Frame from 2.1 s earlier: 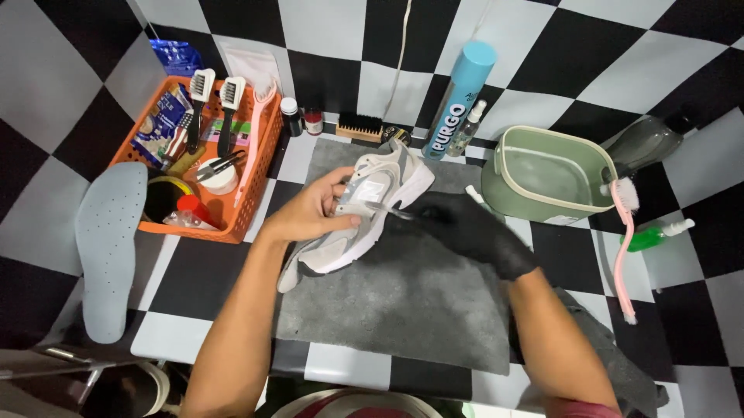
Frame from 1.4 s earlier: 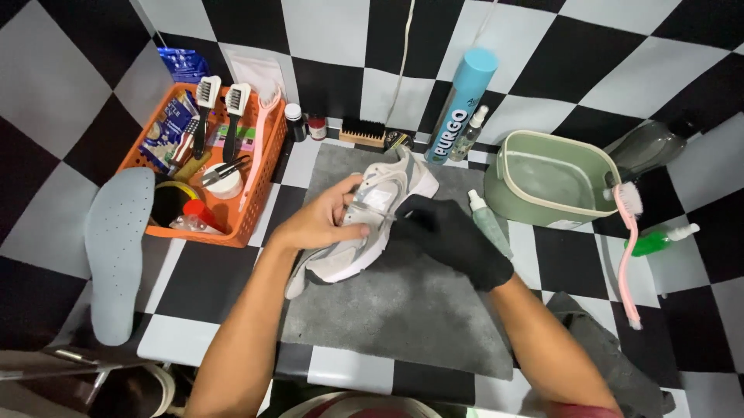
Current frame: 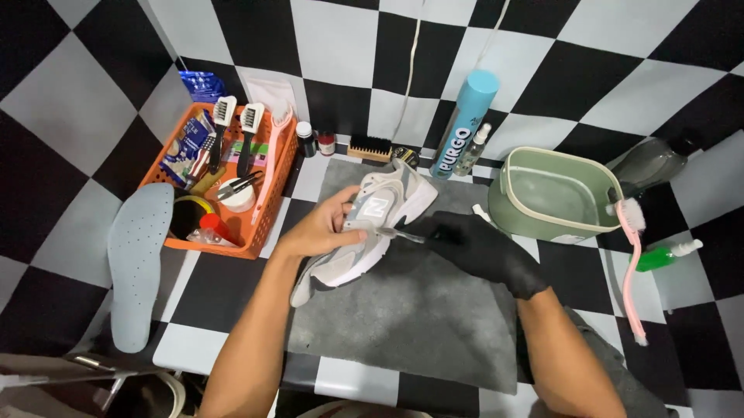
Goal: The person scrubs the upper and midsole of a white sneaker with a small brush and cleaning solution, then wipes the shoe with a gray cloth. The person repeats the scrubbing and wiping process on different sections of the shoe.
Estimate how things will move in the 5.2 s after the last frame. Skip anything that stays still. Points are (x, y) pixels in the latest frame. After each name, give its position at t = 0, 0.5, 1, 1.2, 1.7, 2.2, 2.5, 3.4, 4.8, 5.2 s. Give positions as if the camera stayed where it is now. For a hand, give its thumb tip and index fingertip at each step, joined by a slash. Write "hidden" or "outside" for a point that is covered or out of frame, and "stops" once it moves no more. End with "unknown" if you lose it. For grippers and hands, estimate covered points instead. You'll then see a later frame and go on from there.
small clear toothbrush: (408, 236) (402, 232) (388, 236) (410, 232) (412, 239) (404, 224) (396, 225) (395, 228) (397, 232) (406, 223)
left hand: (366, 237)/(371, 193) (372, 242)/(375, 195) (376, 249)/(382, 201) stops
right hand: (420, 240)/(416, 235) (414, 238)/(412, 232) (395, 242)/(395, 234) (421, 242)/(415, 233) (423, 246)/(418, 239) (408, 235)/(404, 229) (394, 238)/(400, 233) (390, 239)/(391, 235) (410, 237)/(410, 232) (416, 232)/(413, 227)

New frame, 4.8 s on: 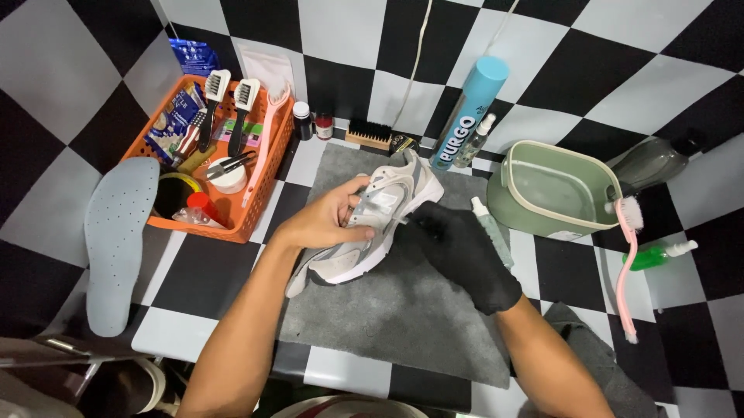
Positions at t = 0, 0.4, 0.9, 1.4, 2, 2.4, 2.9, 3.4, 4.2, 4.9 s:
small clear toothbrush: (399, 218) (409, 208) (411, 198) (429, 187) (408, 202) (409, 201) (424, 194) (413, 199) (406, 204) (404, 207)
right hand: (412, 224)/(412, 219) (419, 218)/(416, 213) (425, 200)/(420, 192) (438, 196)/(435, 184) (421, 208)/(416, 204) (421, 209)/(418, 203) (435, 197)/(431, 190) (427, 207)/(422, 200) (413, 214)/(407, 207) (409, 220)/(406, 214)

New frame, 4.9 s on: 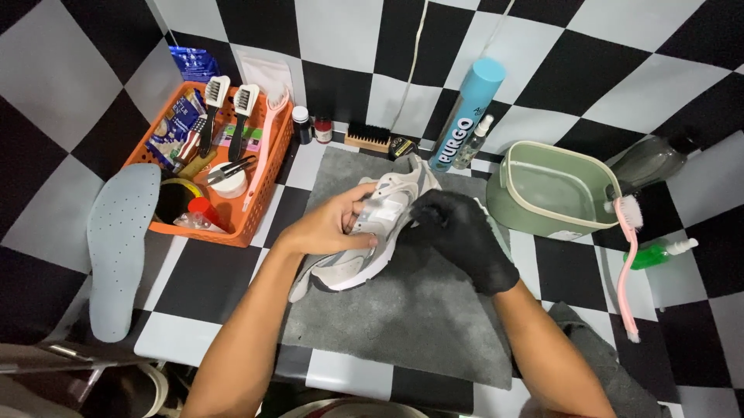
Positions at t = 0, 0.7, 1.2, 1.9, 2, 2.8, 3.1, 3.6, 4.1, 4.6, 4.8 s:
small clear toothbrush: (403, 209) (430, 193) (399, 214) (406, 206) (407, 207) (413, 228) (414, 230) (415, 226) (414, 221) (406, 211) (398, 216)
right hand: (408, 222)/(405, 216) (439, 198)/(435, 191) (414, 217)/(410, 208) (411, 217)/(406, 212) (420, 209)/(411, 206) (429, 225)/(425, 222) (433, 226)/(429, 223) (434, 227)/(430, 223) (430, 223)/(424, 216) (407, 223)/(407, 218) (409, 222)/(407, 212)

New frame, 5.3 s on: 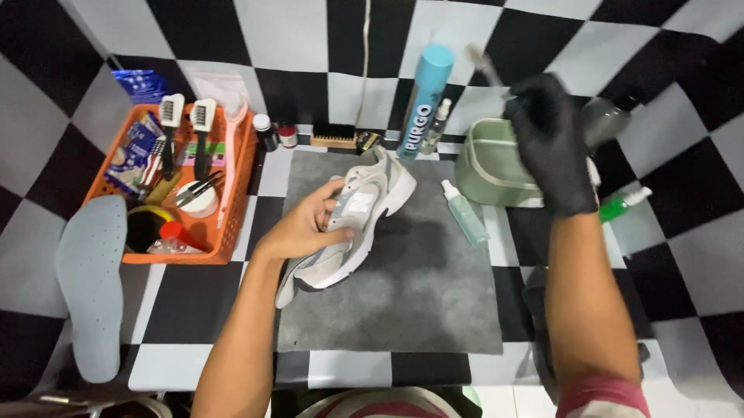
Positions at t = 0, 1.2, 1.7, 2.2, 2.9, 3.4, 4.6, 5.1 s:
white and gray sneaker: (349, 219) (349, 224) (347, 224) (328, 239) (330, 228) (332, 232) (341, 227) (336, 224)
small clear toothbrush: (494, 78) (513, 213) stops
gray cloth: (541, 319) (569, 355) (431, 249) (335, 234) (324, 241) (336, 222) (367, 261) (358, 265)
left hand: (353, 235)/(353, 181) (354, 238)/(351, 183) (348, 238)/(349, 186) (342, 235)/(324, 235) (345, 235)/(347, 209) (352, 241)/(346, 224) (342, 239)/(355, 194) (335, 237)/(348, 190)
right hand: (512, 105)/(511, 99) (565, 312)/(583, 314) (476, 191)/(495, 154) (333, 191)/(337, 173) (340, 239)/(345, 223) (357, 226)/(361, 209) (391, 254)/(378, 226) (375, 239)/(360, 221)

